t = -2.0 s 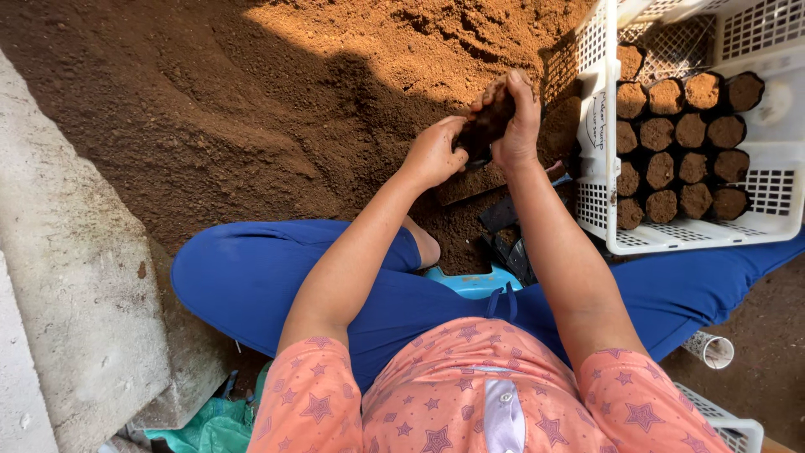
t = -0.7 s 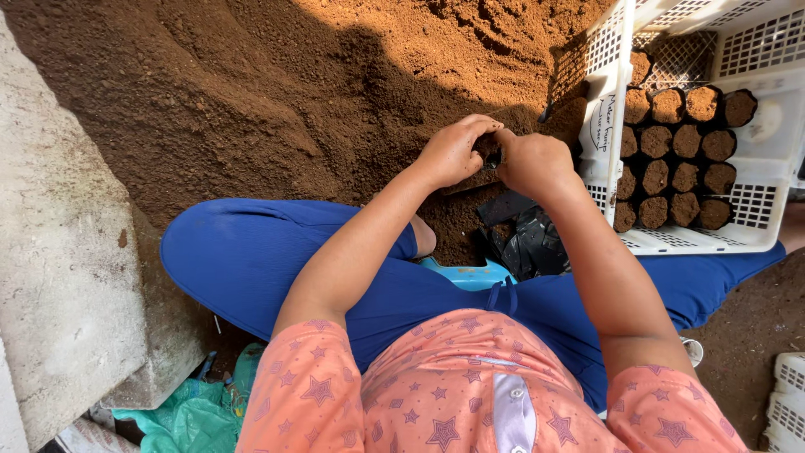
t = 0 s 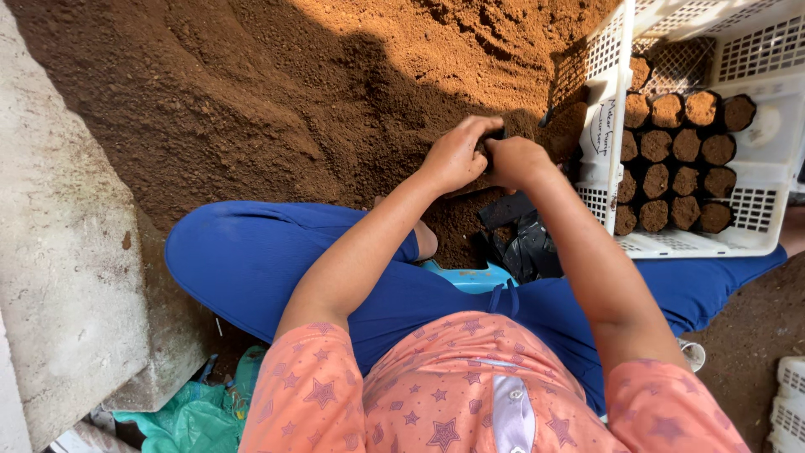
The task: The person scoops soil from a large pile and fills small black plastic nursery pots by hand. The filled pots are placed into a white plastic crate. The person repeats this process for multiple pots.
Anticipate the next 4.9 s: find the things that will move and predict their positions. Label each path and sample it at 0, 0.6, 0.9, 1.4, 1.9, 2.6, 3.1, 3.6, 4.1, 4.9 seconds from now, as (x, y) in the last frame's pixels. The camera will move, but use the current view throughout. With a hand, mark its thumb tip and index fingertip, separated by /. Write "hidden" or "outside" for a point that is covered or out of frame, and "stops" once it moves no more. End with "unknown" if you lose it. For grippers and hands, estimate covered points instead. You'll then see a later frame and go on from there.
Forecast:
black plastic nursery pot: (489, 146) (477, 148) (483, 151) (478, 163) (474, 159) (463, 147) (468, 159) (468, 159) (479, 147) (478, 150)
left hand: (477, 159)/(496, 121) (462, 165)/(445, 130) (481, 141)/(495, 116) (492, 142)/(503, 126) (470, 165)/(448, 162) (450, 145)/(436, 165) (418, 74)/(383, 46) (465, 56)/(461, 57) (469, 158)/(475, 156) (464, 154)/(477, 135)
right hand: (491, 177)/(490, 157) (498, 167)/(494, 159) (491, 185)/(489, 162) (468, 191)/(486, 164) (483, 164)/(503, 168) (479, 140)/(490, 152) (483, 78)/(493, 79) (462, 60)/(451, 78) (587, 94)/(546, 85) (540, 91)/(523, 95)

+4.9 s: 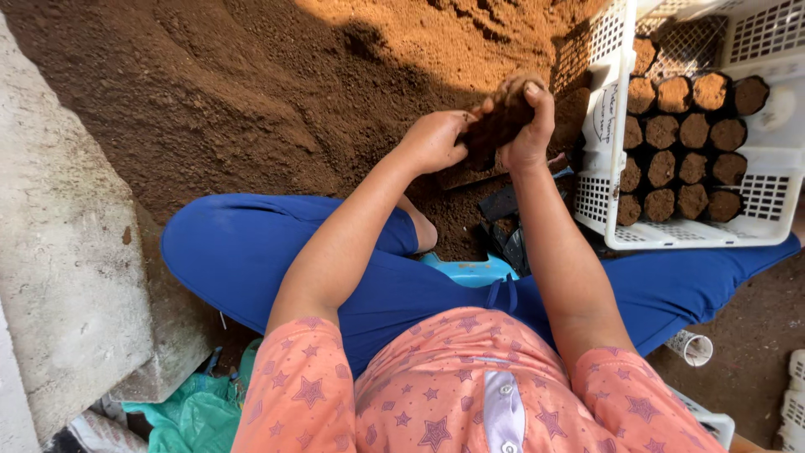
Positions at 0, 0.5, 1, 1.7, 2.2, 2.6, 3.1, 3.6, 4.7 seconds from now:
left hand: (461, 152)/(474, 132) (460, 150)/(476, 125) (456, 151)/(479, 128) (461, 151)/(486, 127) (471, 159)/(458, 167) (469, 159)/(464, 172) (481, 169)/(488, 187) (475, 152)/(455, 157) (440, 122)/(429, 140)
right hand: (533, 86)/(517, 91) (524, 102)/(501, 120) (498, 179)/(503, 156) (482, 180)/(484, 151) (483, 204)/(482, 160) (482, 192)/(481, 165) (501, 195)/(499, 176) (501, 158)/(516, 165) (502, 102)/(506, 116)

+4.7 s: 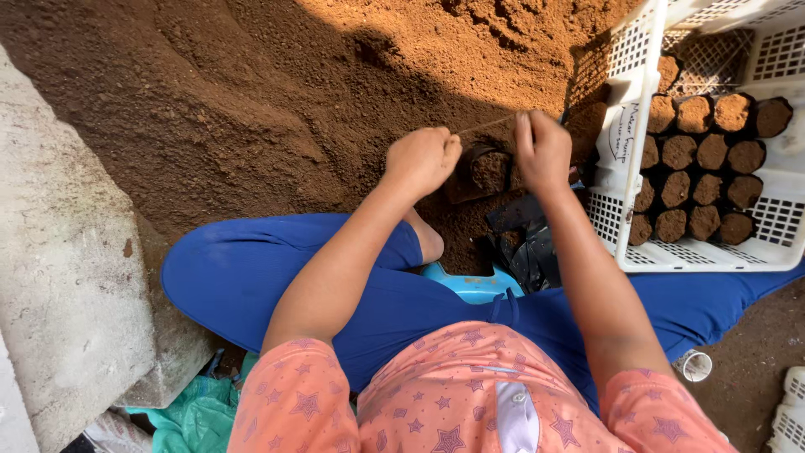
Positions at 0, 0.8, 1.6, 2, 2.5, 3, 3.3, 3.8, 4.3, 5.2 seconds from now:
black plastic nursery pot: (487, 167) (487, 167) (487, 167) (490, 169) (496, 164) (501, 173) (509, 184) (509, 178) (504, 170) (711, 185)
left hand: (455, 139)/(441, 156) (438, 105)/(428, 103) (457, 168)/(448, 155) (477, 178)/(463, 178) (472, 168)/(459, 171) (479, 174)/(467, 178) (480, 183)/(470, 187) (478, 164)/(462, 174) (454, 133)/(463, 121) (559, 167)/(574, 135)
right hand: (521, 118)/(524, 132) (469, 99)/(483, 80) (541, 117)/(545, 119) (501, 173)/(503, 170) (514, 176)/(525, 182) (514, 177)/(523, 188) (529, 181)/(535, 191) (531, 167)/(526, 158) (600, 165)/(558, 132) (575, 194)/(594, 130)

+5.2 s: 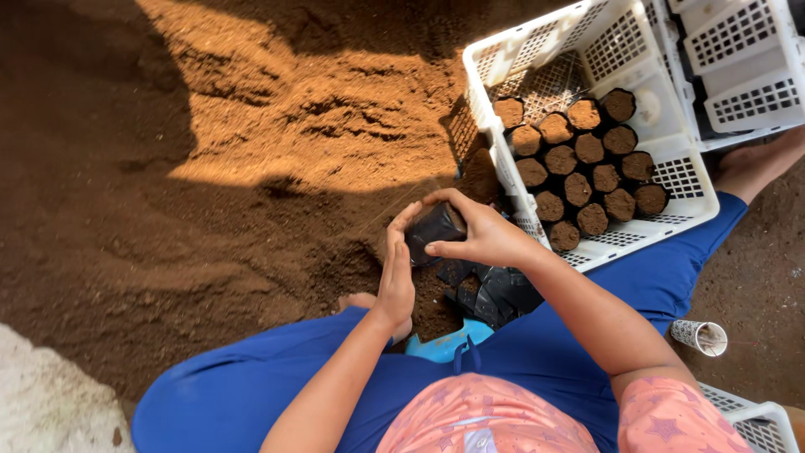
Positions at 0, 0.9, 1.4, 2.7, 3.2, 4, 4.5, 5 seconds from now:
black plastic nursery pot: (435, 233) (492, 80) (493, 78) (492, 91) stops
black plastic nursery pot: hidden hidden hidden hidden (438, 240) (444, 257) (456, 244) (439, 234)
left hand: (400, 239)/(414, 207) (389, 189)/(405, 176) (396, 196)/(408, 178) outside (442, 250)/(386, 196) (441, 264)/(429, 230) (449, 246)/(441, 246) (430, 243)/(408, 236)
right hand: (429, 251)/(427, 197) (481, 101)/(490, 62) (485, 95)/(495, 56) (458, 271)/(457, 262) (458, 232)/(460, 226) (456, 254)/(453, 254) (459, 224)/(467, 237) (456, 235)/(469, 234)

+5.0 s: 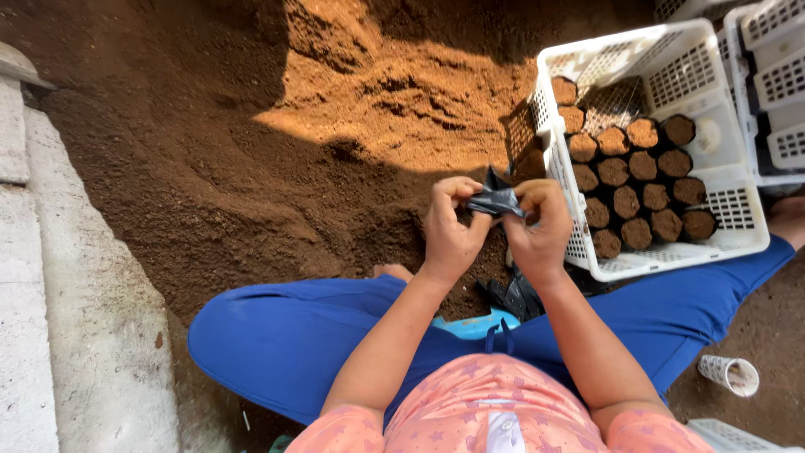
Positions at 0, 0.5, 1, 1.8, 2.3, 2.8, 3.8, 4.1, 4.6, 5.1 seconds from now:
black plastic nursery pot: (494, 200) (484, 195) (469, 198) (458, 193) (470, 181) (457, 191) (395, 224) (381, 212) (368, 192) (372, 199)
left hand: (484, 207)/(465, 195) (469, 196)/(454, 189) (458, 193)/(441, 195) (443, 198)/(433, 208) (458, 193)/(446, 181) (447, 194)/(429, 206) (382, 219)/(381, 207) (360, 202)/(367, 194) (355, 197)/(362, 185) (357, 200)/(370, 190)
right hand: (510, 207)/(525, 205) (512, 194)/(515, 191) (487, 200)/(499, 193) (479, 198)/(487, 202) (476, 192)/(493, 177) (468, 187)/(486, 198) (478, 163)/(484, 170) (506, 126)/(502, 128) (422, 118)/(432, 134) (437, 134)/(437, 149)

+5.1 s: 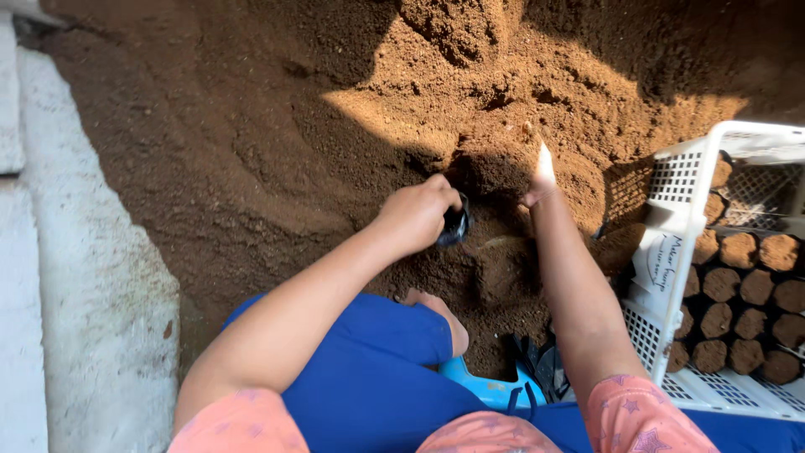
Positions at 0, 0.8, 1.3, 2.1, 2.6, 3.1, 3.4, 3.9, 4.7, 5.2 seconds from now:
black plastic nursery pot: (453, 221) (481, 208) (517, 223) (521, 281) (530, 284) (504, 286) (570, 290) (577, 316) (610, 324) (607, 321)
left hand: (435, 216)/(454, 207) (465, 214)/(470, 198) (508, 223)/(515, 202) (486, 282)/(522, 268) (512, 286)/(530, 267) (506, 232)/(512, 214) (522, 241)/(563, 236) (527, 254)/(581, 278) (535, 260)/(594, 272) (537, 262)/(599, 268)
right hand: (540, 140)/(525, 149) (567, 194)/(533, 186) (512, 274)/(512, 270) (508, 204)/(507, 188) (577, 284)/(558, 278) (507, 282)/(518, 279) (591, 291)/(585, 280) (610, 317)/(587, 293) (639, 343)/(631, 318) (617, 335)/(612, 310)

